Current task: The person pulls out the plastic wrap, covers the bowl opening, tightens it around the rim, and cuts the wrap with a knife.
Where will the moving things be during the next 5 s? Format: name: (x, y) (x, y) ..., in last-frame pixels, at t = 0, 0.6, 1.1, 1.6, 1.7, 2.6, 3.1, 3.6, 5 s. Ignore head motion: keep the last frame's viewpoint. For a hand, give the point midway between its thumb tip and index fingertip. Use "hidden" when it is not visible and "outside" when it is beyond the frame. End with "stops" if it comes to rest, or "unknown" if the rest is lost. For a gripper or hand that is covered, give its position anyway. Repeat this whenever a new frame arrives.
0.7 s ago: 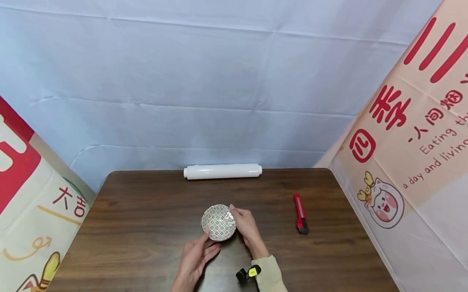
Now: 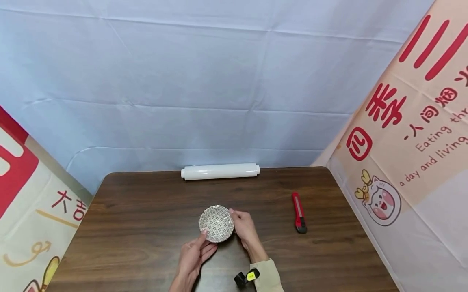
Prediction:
left hand: (213, 232) (207, 224) (207, 222) (207, 220) (207, 220) (205, 218) stops

